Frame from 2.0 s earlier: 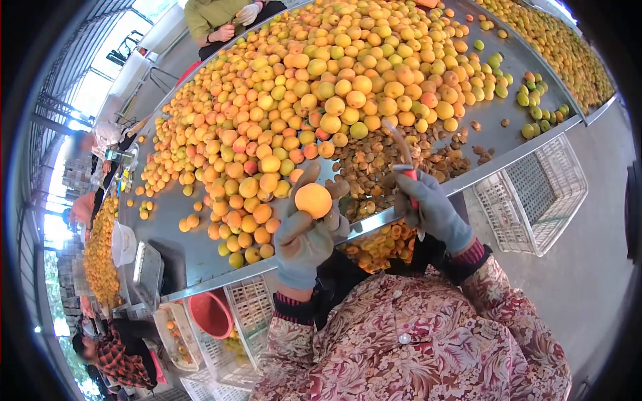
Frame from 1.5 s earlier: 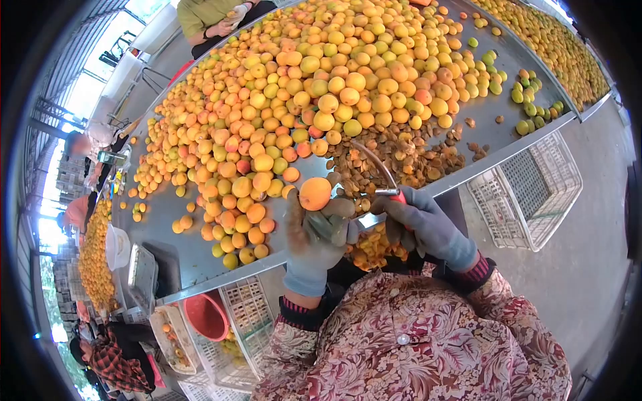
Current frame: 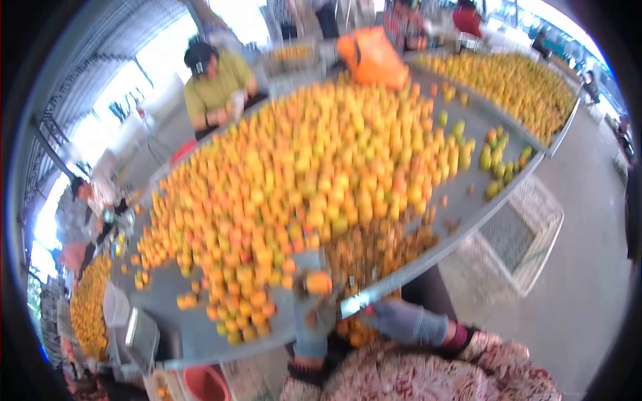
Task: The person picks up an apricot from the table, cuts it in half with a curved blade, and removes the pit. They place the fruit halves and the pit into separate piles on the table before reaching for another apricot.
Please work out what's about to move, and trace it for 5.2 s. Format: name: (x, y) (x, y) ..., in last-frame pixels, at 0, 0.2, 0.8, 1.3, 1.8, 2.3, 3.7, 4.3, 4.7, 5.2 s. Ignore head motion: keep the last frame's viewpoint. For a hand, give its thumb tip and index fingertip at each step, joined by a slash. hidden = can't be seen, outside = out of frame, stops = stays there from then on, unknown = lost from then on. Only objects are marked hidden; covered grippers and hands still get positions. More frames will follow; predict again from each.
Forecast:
red-handled curved knife: (359, 305) (363, 303) (363, 300) (365, 296) (366, 298) (369, 295) (372, 303) (375, 299) stops
orange apricot: (318, 283) (324, 281) (329, 272) (335, 269) (336, 272) (341, 266) (332, 271) (339, 272) (342, 276) (346, 281)
left hand: (319, 298)/(307, 270) (325, 294)/(315, 267) (314, 282)/(340, 263) (330, 279)/(334, 261) (329, 277)/(343, 266) (328, 279)/(340, 276) (316, 267)/(355, 275) (351, 279)/(356, 270) (320, 273)/(359, 270) (330, 271)/(356, 277)
right hand: (363, 321)/(367, 316) (362, 317)/(370, 319) (362, 315)/(374, 318) (364, 313)/(371, 311) (362, 315)/(373, 319) (368, 310)/(380, 310) (376, 319)/(386, 308) (379, 315)/(390, 306) (379, 317)/(391, 305) (381, 314)/(390, 298)

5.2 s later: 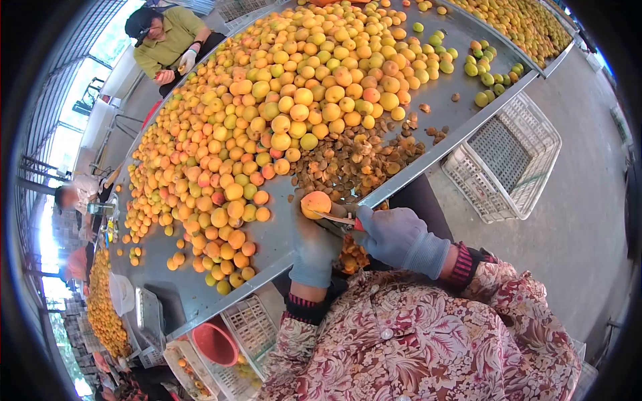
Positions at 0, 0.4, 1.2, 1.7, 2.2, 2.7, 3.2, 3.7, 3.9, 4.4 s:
red-handled curved knife: (350, 222) (356, 217) (362, 227) (345, 186) (341, 184) (347, 164) (363, 219) (377, 128) (368, 138) (384, 139)
orange apricot: (316, 205) (320, 197) (315, 204) (333, 208) (323, 202) (306, 200) (302, 212) (316, 220) (326, 222) (329, 222)
left hand: (296, 195)/(327, 197) (305, 197)/(327, 182) (299, 192)/(339, 196) (321, 200)/(321, 194) (326, 201)/(322, 188) (290, 181)/(314, 178) (277, 204)/(316, 194) (334, 219)/(329, 204) (333, 221)/(326, 210) (342, 221)/(313, 195)
right hand: (360, 239)/(369, 219) (364, 234)/(374, 221) (368, 240)/(379, 229) (331, 203)/(335, 205) (321, 190)/(325, 198) (330, 180)/(331, 188) (358, 232)/(363, 233) (354, 136)/(323, 132) (341, 158)/(319, 143) (357, 139)/(329, 136)

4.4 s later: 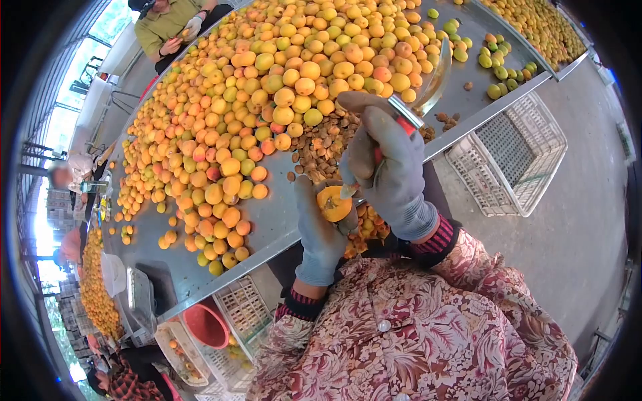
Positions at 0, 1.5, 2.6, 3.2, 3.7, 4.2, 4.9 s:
red-handled curved knife: (407, 115) (379, 115) (392, 116) (379, 127) (368, 115) (382, 114) (385, 115)
orange apricot: (334, 203) (338, 204) (329, 197) (331, 194) (330, 182) (333, 186) (333, 180)
left hand: (348, 203)/(318, 172) (313, 177)/(337, 183) (332, 191)/(335, 177) (335, 189)/(335, 173) (319, 178)/(323, 163) (313, 179)/(324, 160) (336, 178)/(326, 160)
right hand: (378, 113)/(345, 107) (353, 120)/(333, 117) (358, 115)/(342, 103) (342, 129)/(332, 117) (336, 116)/(333, 106) (349, 116)/(339, 108) (354, 115)/(342, 104)

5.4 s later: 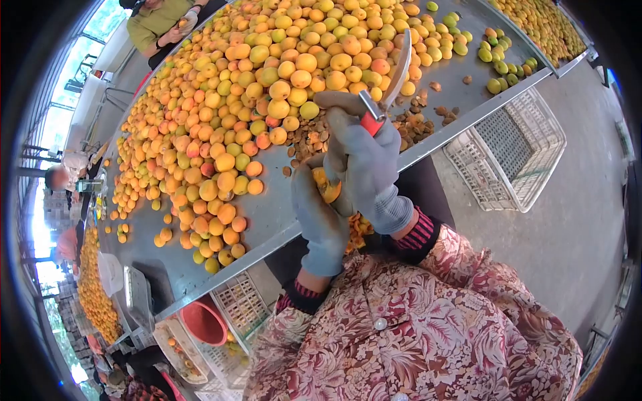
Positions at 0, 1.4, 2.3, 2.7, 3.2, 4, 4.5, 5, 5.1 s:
red-handled curved knife: (374, 111) (385, 92) (356, 109) (356, 135) (336, 176) (327, 181) (353, 148) (390, 121) (396, 115)
orange apricot: (327, 184) (320, 172) (340, 201) (333, 188) (338, 200) (337, 207) (323, 206) (348, 234) hidden
left hand: (333, 176)/(328, 159) (304, 158)/(316, 148) (331, 173)/(348, 182) (326, 190)/(325, 182) (318, 185)/(346, 185) (327, 188)/(337, 197) (309, 193)/(338, 200) (346, 247)/(356, 227) (313, 232)/(313, 214)
right hand: (337, 116)/(318, 107) (357, 92)/(340, 89) (324, 126)/(314, 120) (340, 166)/(330, 156) (346, 197)/(343, 179) (336, 199)/(340, 184) (346, 179)/(345, 177) (377, 129)/(376, 133) (381, 126)/(380, 131)

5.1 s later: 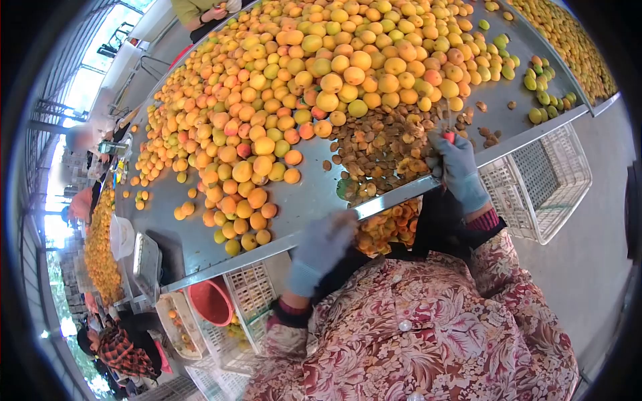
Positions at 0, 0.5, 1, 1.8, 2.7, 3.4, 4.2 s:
red-handled curved knife: (447, 130) (450, 142) (463, 175) (446, 107) (406, 123) (462, 114) (426, 114)
yellow-orange apricot: (263, 165) (261, 161) (272, 201) (352, 205) (365, 201) (357, 205) (368, 215)
left hand: (349, 232)/(351, 213) (269, 167)/(255, 147) (286, 221)/(261, 174) (353, 232)/(348, 176) (371, 220)/(362, 180) (366, 227)/(350, 176) (373, 230)/(366, 191)
right hand: (431, 138)/(430, 142) (435, 145)/(432, 147) (446, 185)/(446, 178) (415, 108)/(377, 106) (412, 105)/(380, 103) (452, 103)/(401, 96) (408, 114)/(368, 121)

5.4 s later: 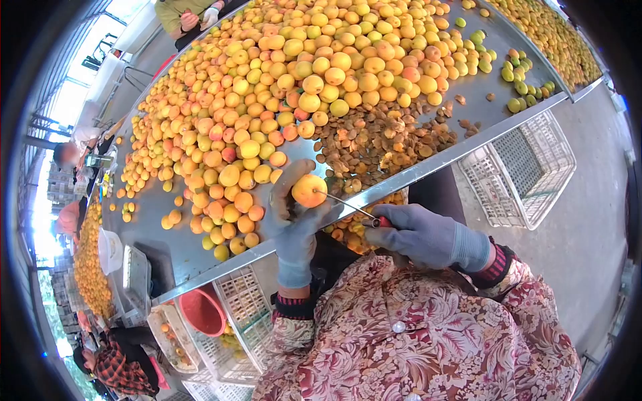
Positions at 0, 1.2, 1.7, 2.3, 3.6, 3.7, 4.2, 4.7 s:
red-handled curved knife: (373, 219) (359, 208) (355, 203) (362, 203) (368, 197) (370, 197) (365, 194) (393, 155)
yellow-orange apricot: (310, 190) (325, 185) (334, 180) (325, 175) (341, 173) (343, 175) (349, 174) (349, 183)
left hand: (329, 205)/(297, 164) (316, 199)/(323, 168) (313, 186)/(342, 171) (313, 180)/(332, 163) (328, 179)/(350, 165) (332, 182)/(349, 167) (327, 167)/(364, 175) (323, 175)/(344, 176)
right hand: (367, 235)/(363, 226) (352, 223)/(365, 228) (348, 216)/(359, 216) (354, 219)/(366, 227) (361, 211)/(368, 214) (362, 209)/(367, 215) (359, 208)/(369, 210) (379, 162)/(372, 179)

